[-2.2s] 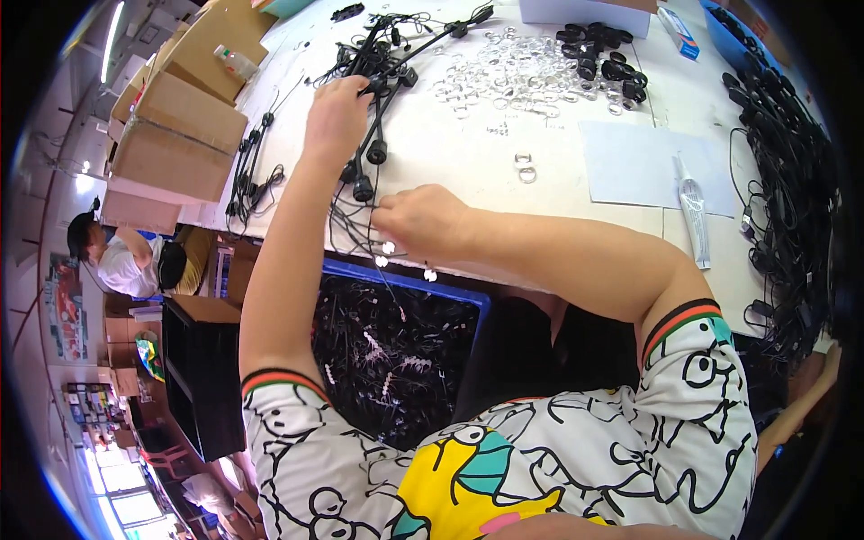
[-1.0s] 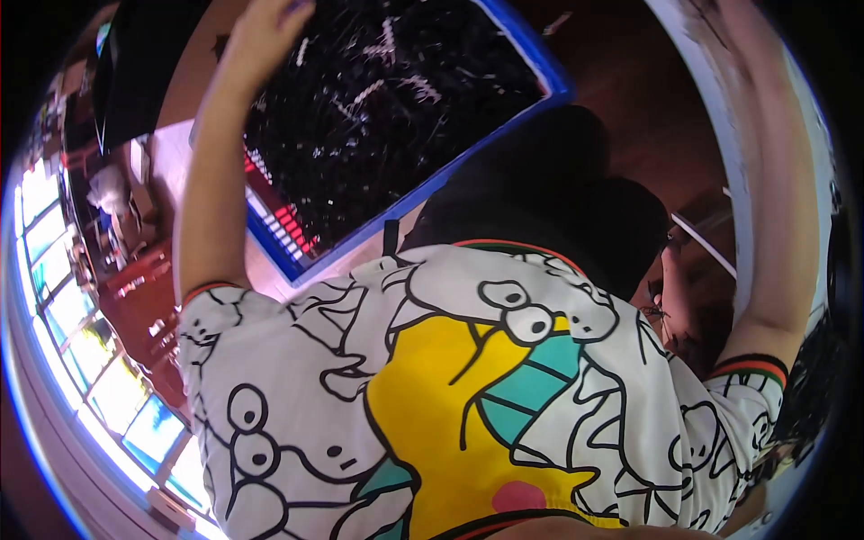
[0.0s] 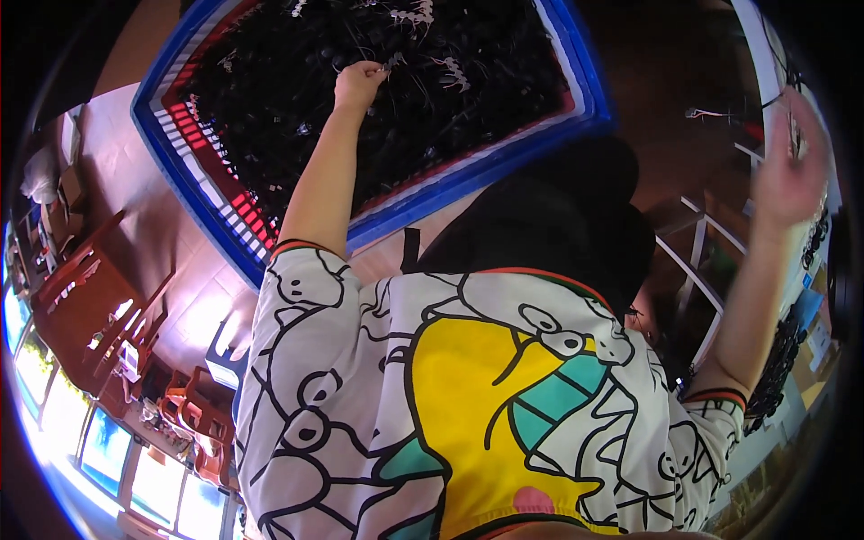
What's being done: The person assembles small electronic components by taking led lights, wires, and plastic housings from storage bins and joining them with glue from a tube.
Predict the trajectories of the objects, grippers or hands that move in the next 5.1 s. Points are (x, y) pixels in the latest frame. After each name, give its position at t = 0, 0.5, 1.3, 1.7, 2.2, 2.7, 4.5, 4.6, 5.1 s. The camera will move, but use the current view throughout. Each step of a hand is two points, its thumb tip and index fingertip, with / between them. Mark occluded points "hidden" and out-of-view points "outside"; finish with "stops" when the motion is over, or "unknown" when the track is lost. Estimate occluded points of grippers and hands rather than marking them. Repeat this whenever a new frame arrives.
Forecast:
black cable bundle with round sockets and LEDs: (385, 70) (377, 101) (310, 123) (163, 194) hidden hidden hidden hidden hidden
left hand: (383, 75)/(377, 72) (363, 101)/(363, 85) (310, 114)/(324, 119) (94, 174)/(113, 167) unknown
right hand: (779, 105)/(781, 85) (407, 95)/(411, 96) (340, 106)/(342, 102) (575, 125)/(562, 116) (573, 127)/(559, 120) (571, 73)/(386, 79) unknown

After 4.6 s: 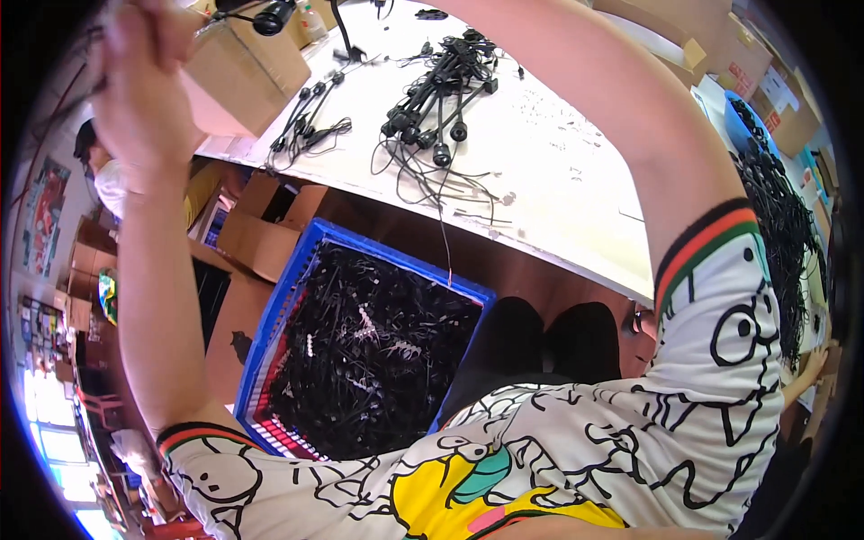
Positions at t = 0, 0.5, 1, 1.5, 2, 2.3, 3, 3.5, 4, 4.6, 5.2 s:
black cable bundle with round sockets and LEDs: (281, 16) (419, 128) (412, 130) (408, 129) (393, 132) (415, 139) (398, 149) stops
left hand: (134, 10)/(165, 12) (383, 151)/(390, 144) (363, 155)/(382, 136) (369, 213)/(384, 205) (353, 210)/(366, 207) (390, 201)/(395, 204) (388, 205)/(394, 206) (389, 203)/(393, 201) (393, 199)/(398, 201) (390, 197)/(391, 195) (397, 197)/(399, 197)
right hand: outside (443, 78)/(413, 58) (422, 183)/(422, 179) (388, 200)/(388, 199) (374, 203)/(378, 203) (409, 187)/(410, 197) (415, 188)/(423, 184) (405, 189)/(410, 190) (409, 184)/(414, 192) (406, 185)/(412, 181) (408, 187)/(413, 189)

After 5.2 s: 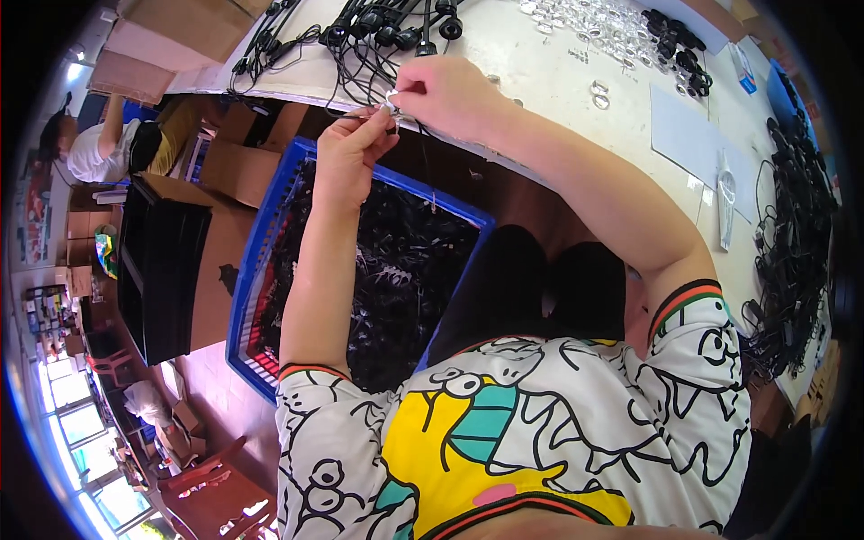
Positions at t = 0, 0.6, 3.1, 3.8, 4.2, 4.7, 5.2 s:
black cable bundle with round sockets and LEDs: (378, 40) (383, 41) (361, 111) stops
left hand: (382, 113)/(385, 112) (385, 114)/(390, 114) (341, 314)/(339, 311) (307, 279)/(299, 281) (319, 265)/(313, 263) (309, 254)/(307, 250) (330, 256)/(330, 241)

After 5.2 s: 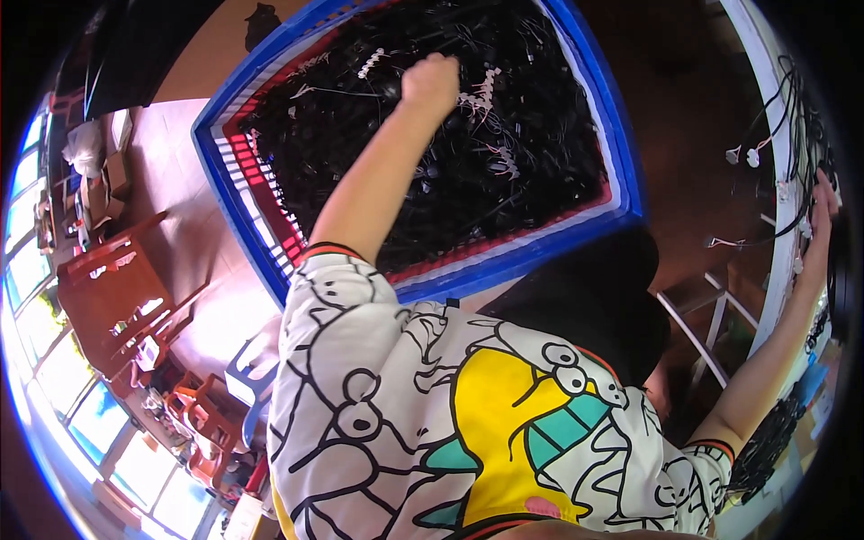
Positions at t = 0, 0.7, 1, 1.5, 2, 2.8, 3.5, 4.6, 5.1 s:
black cable bundle with round sockets and LEDs: (308, 97) (313, 112) (315, 78) (418, 50) (440, 15) outside outside hidden hidden
left hand: (437, 77)/(447, 61) (314, 108)/(311, 113) (311, 83)/(308, 80) (434, 64)/(432, 57) (452, 102)/(386, 56) (550, 42)/outside outside unknown

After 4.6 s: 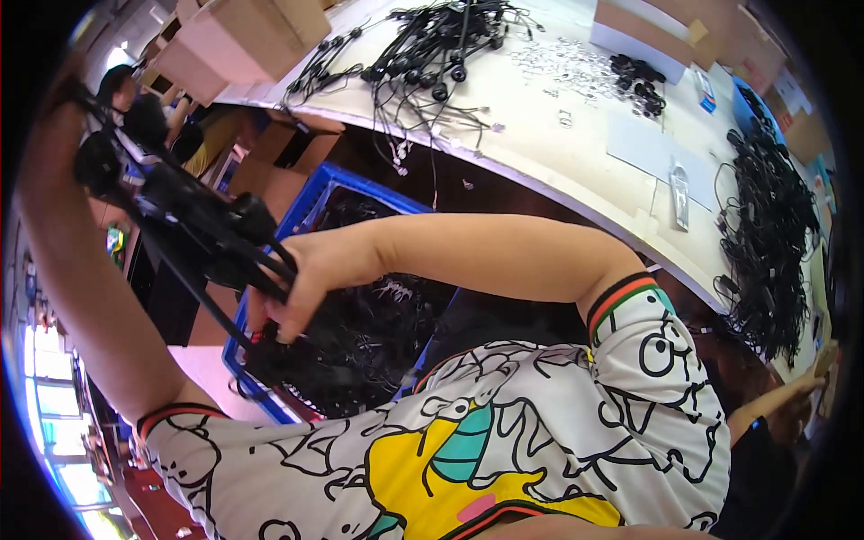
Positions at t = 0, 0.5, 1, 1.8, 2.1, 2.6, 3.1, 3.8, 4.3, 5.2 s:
black cable bundle with round sockets and LEDs: (203, 223) (189, 129) (343, 4) (405, 91) (400, 89) (401, 88) (400, 85) (399, 91) (399, 97) (405, 97)
right hand: (294, 346)/(257, 328) (255, 256)/(227, 245) outside (423, 127)/(427, 135) (429, 129)/(429, 137) (439, 148)/(443, 154) (430, 146)/(432, 155) (428, 139)/(434, 134) (443, 126)/(440, 134) (433, 142)/(433, 150)

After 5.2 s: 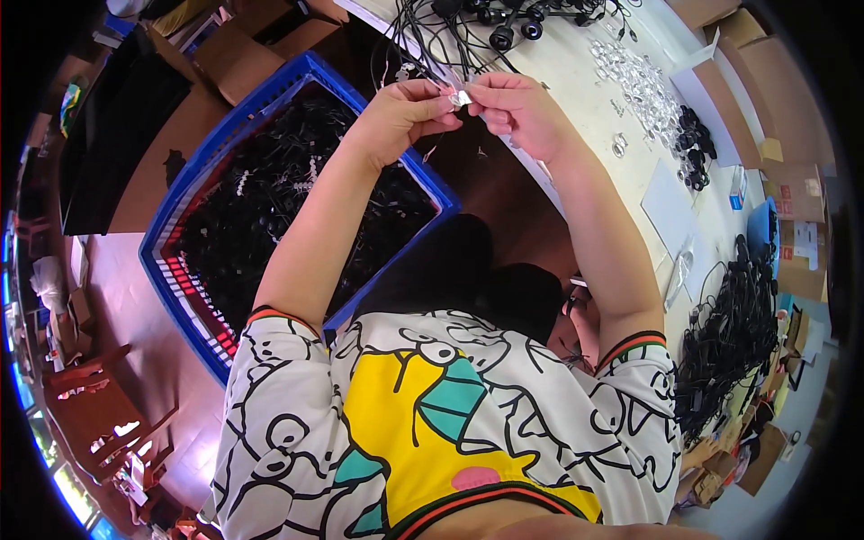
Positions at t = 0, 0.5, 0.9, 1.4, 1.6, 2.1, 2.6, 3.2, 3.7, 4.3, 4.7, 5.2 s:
black cable bundle with round sockets and LEDs: (473, 20) (474, 19) (480, 23) (457, 26) stops
black cable bundle with round sockets and LEDs: (242, 182) (242, 182) (242, 182) (242, 182) (242, 182) (242, 182) (242, 182) (248, 180) (240, 177) (244, 221) (249, 244) (281, 255)
left hand: (448, 99)/(454, 96) (444, 93)/(449, 85) (457, 94)/(457, 91) (465, 92)/(462, 88) (434, 108)/(427, 94) (229, 277)/(226, 272) (268, 256)/(268, 255) (257, 190)/(242, 184) (241, 186)/(241, 183) (266, 233)/(265, 228) (244, 245)/(232, 234) (293, 277)/(297, 262)
right hand: (477, 88)/(471, 97) (488, 71)/(476, 66) (479, 84)/(476, 94) (485, 85)/(486, 80) (517, 55)/(510, 45) (547, 56)/(540, 45) (565, 55)/(560, 44) (562, 64)/(561, 53) (565, 60)/(565, 49) (281, 226)/(277, 221) (310, 251)/(310, 252) (339, 278)/(340, 277)

